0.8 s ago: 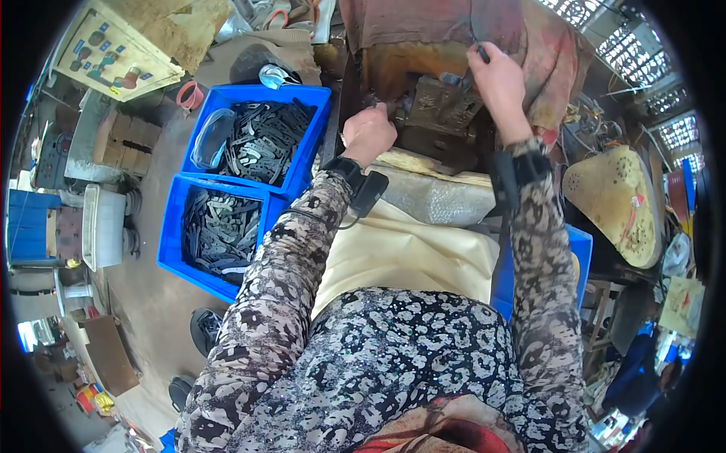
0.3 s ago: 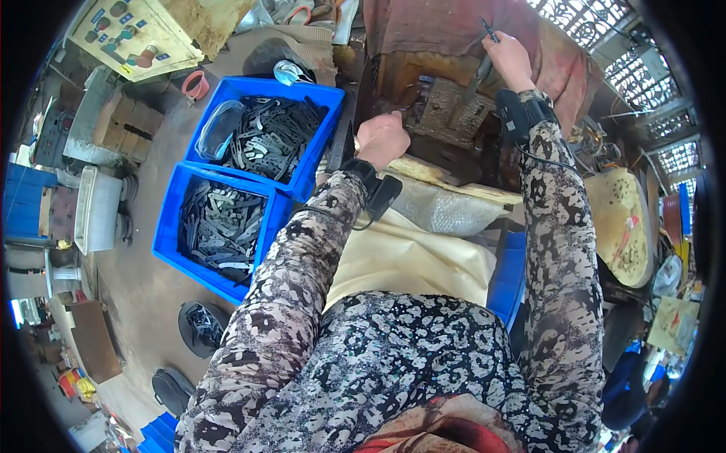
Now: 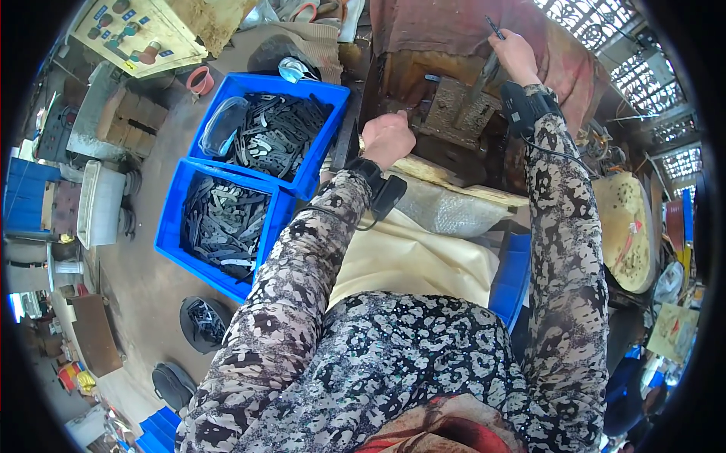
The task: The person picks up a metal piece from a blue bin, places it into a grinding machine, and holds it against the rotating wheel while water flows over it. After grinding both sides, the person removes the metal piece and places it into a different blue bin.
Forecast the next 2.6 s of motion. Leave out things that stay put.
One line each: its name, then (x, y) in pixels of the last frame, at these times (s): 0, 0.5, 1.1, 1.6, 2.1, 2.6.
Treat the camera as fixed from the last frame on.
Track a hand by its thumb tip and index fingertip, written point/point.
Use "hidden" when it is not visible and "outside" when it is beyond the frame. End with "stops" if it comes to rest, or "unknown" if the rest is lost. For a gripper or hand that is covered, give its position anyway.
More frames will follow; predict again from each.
dark slender metal piece: (495, 28) (496, 27) (504, 153) stops
left hand: (401, 128)/(402, 125) (402, 130)/(404, 126) (406, 131)/(405, 125) (413, 128)/(411, 122) (231, 189)/(230, 185) (233, 198)/(227, 201)
right hand: (491, 34)/(495, 36) (491, 33)/(496, 34) (505, 161)/(508, 156) stops

